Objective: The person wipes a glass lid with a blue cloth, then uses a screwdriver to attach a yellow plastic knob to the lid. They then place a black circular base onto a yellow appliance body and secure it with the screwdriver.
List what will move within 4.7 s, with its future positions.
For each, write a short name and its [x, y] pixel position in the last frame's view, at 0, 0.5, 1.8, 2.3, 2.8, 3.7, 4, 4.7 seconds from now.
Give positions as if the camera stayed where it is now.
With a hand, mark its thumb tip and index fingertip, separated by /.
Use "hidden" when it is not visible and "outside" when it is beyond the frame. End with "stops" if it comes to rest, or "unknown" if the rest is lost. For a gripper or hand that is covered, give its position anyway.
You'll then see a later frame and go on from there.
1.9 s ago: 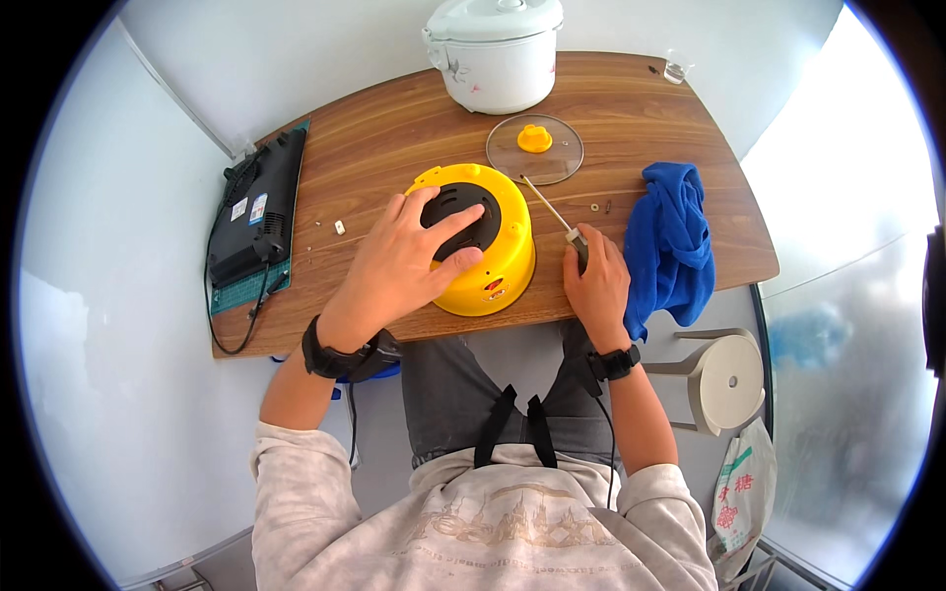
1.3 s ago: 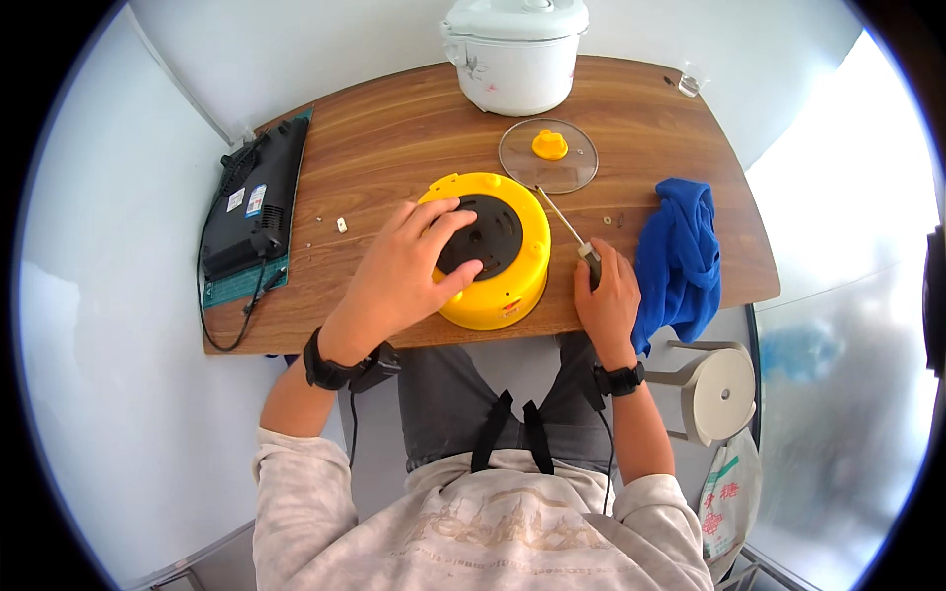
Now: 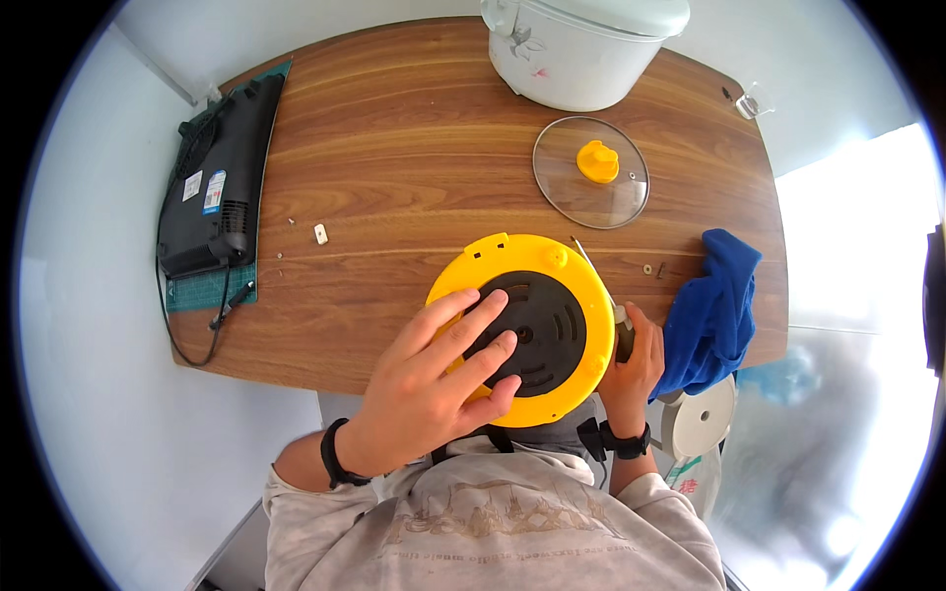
yellow electric pot body: [520, 331] [520, 331] [514, 335] [523, 343] [515, 355] [513, 355] [516, 356] [510, 339]
black circular base plate: [523, 334] [520, 333] [516, 336] [528, 344] [518, 358] [516, 359] [516, 361] [513, 344]
gray-handled screwdriver: [619, 313] [618, 313] [627, 341] [646, 285] [620, 290] [623, 286] [622, 282] [617, 269]
left hand: [505, 380]/[503, 346] [502, 379]/[501, 350] [436, 320]/[447, 260] [490, 433]/[430, 356] [464, 361]/[440, 293] [474, 353]/[452, 280] [479, 339]/[451, 275] [266, 252]/[263, 237]
right hand: [612, 328]/[626, 308] [610, 329]/[624, 309] [598, 359]/[616, 328] [591, 318]/[641, 270] [565, 348]/[618, 273] [573, 342]/[620, 268] [572, 334]/[621, 264] [578, 305]/[616, 250]

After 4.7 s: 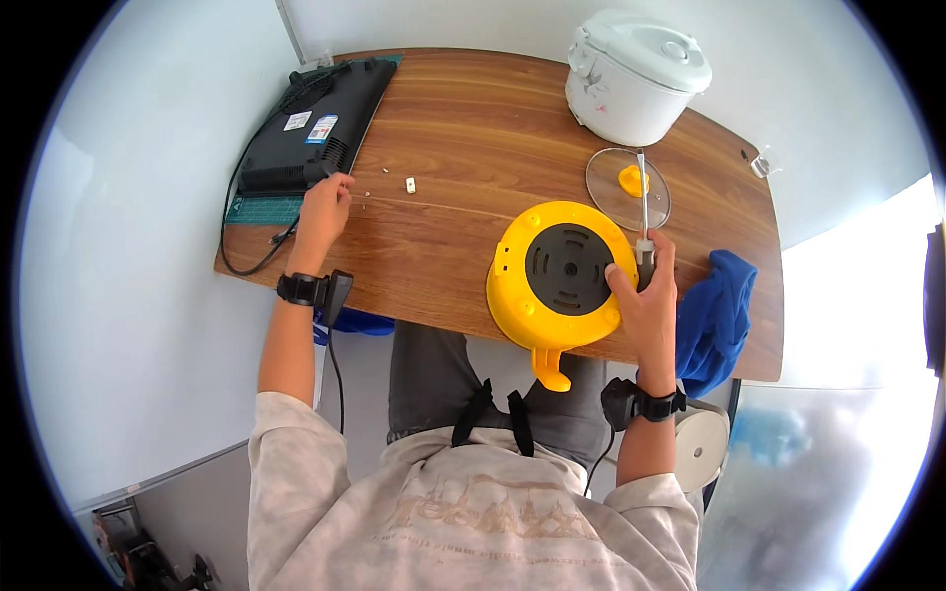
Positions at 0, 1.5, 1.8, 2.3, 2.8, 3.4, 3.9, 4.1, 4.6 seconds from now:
gray-handled screwdriver: [645, 245] [673, 253] [676, 253] [680, 239] [601, 237] [607, 245] [645, 241] [714, 273] [676, 267]
left hand: [348, 195]/[350, 182] [354, 227]/[353, 206] [362, 248]/[358, 226] [369, 253]/[368, 239] stops
right hand: [613, 268]/[644, 234] [657, 266]/[662, 267] [658, 267]/[662, 271] [640, 249]/[647, 250] [572, 259]/[580, 255] [581, 254]/[580, 254] [610, 245]/[607, 241] [684, 261]/[679, 254] [657, 276]/[663, 275]

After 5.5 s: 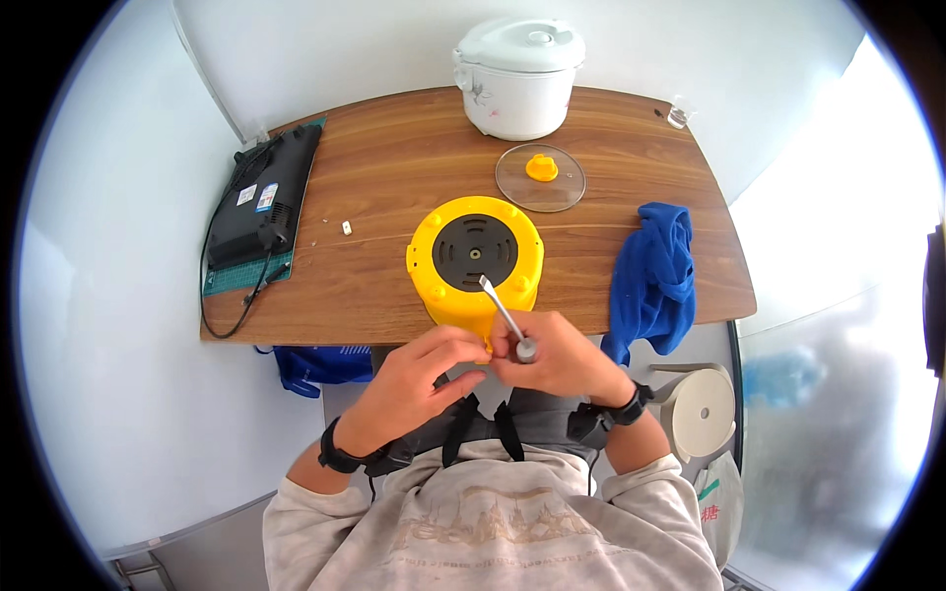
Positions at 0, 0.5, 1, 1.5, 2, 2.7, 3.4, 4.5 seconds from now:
gray-handled screwdriver: [523, 346] [517, 349] [557, 363] [557, 366] [554, 367] [550, 371] [548, 362] [598, 348]
left hand: [477, 377]/[480, 358] [471, 376]/[470, 355] [460, 239]/[459, 229] [463, 252]/[465, 245] [463, 255]/[466, 246] [463, 256]/[466, 247] [460, 265]/[474, 237] [464, 264]/[473, 232]
right hand: [499, 370]/[503, 354] [478, 368]/[490, 356] [521, 375]/[525, 364] [523, 377]/[526, 367] [522, 379]/[523, 368] [519, 381]/[518, 369] [542, 387]/[534, 355] [586, 370]/[589, 330]

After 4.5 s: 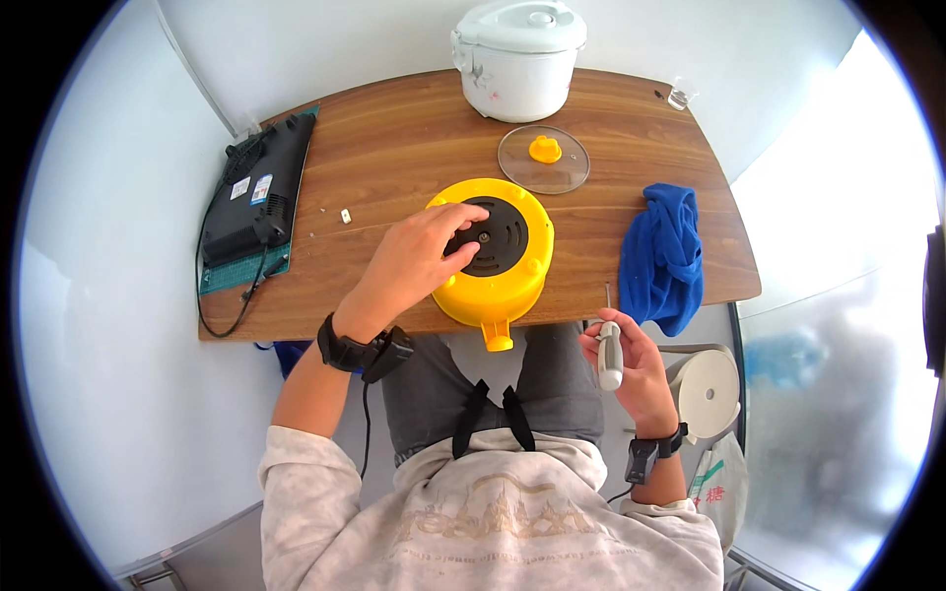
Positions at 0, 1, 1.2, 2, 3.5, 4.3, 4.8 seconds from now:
gray-handled screwdriver: [609, 331] [543, 195] [535, 192] [515, 181] [485, 188] [468, 189] [476, 191]
small dark screw: [483, 236] [483, 236] [483, 236] [483, 236] [460, 242] stops
left hand: [472, 248]/[480, 215] [482, 248]/[483, 230] [482, 248]/[483, 229] [481, 246]/[485, 230] [490, 232]/[491, 227] stops
right hand: [598, 354]/[599, 313] [536, 203]/[541, 170] [527, 199]/[531, 165] [504, 193]/[516, 170] [515, 151]/[499, 104] [485, 158]/[468, 114] [499, 156]/[479, 113]

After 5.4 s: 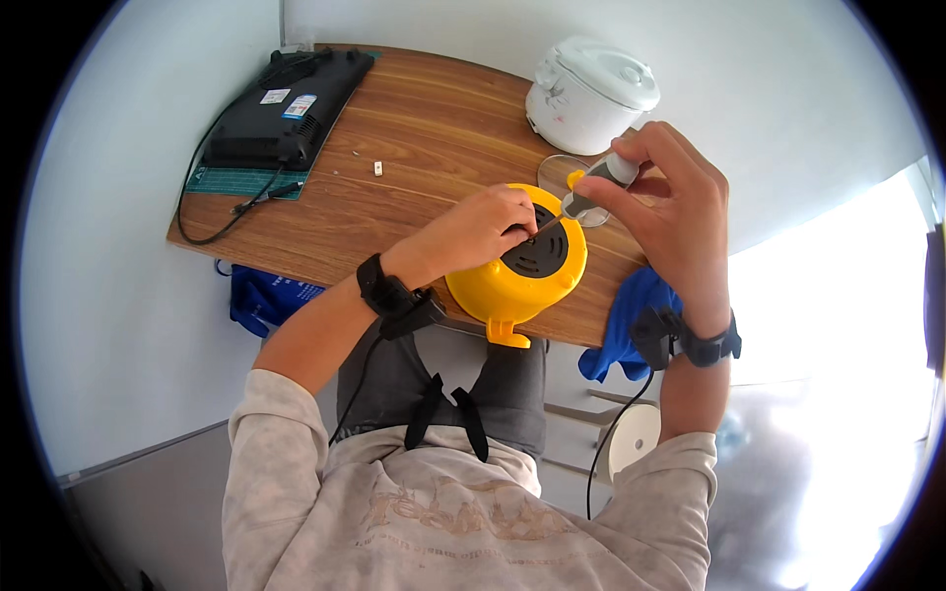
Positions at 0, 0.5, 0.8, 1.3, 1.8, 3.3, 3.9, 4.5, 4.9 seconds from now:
left hand: [527, 237]/[529, 233] [540, 241]/[538, 231] [537, 238]/[539, 231] [540, 240]/[541, 233] [538, 240]/[539, 234] [544, 237]/[531, 231] stops
right hand: [577, 189]/[621, 157] [567, 170]/[609, 155] [582, 181]/[597, 136] [576, 162]/[615, 153] [605, 190]/[602, 156] [567, 132]/[605, 144] [611, 164]/[643, 169] [579, 171]/[594, 150] [588, 154]/[636, 169]

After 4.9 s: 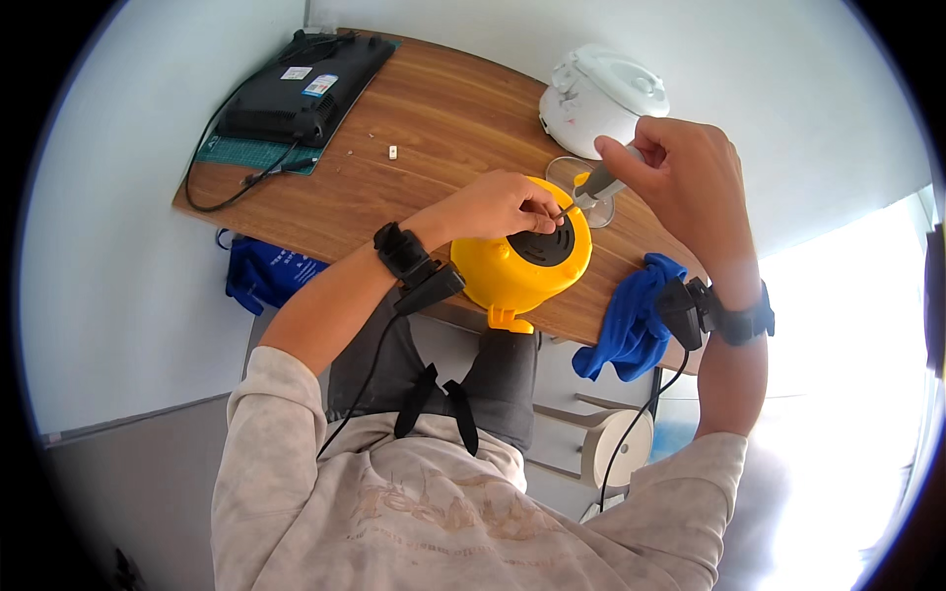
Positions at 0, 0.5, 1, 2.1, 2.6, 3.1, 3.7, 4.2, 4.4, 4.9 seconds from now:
right hand: [602, 148]/[645, 167] [601, 152]/[624, 141] [596, 150]/[643, 179] [617, 149]/[637, 148] [594, 133]/[641, 172] [619, 132]/[640, 154] [593, 163]/[621, 153] [595, 175]/[606, 133] [601, 162]/[614, 137] [615, 167]/[621, 128]

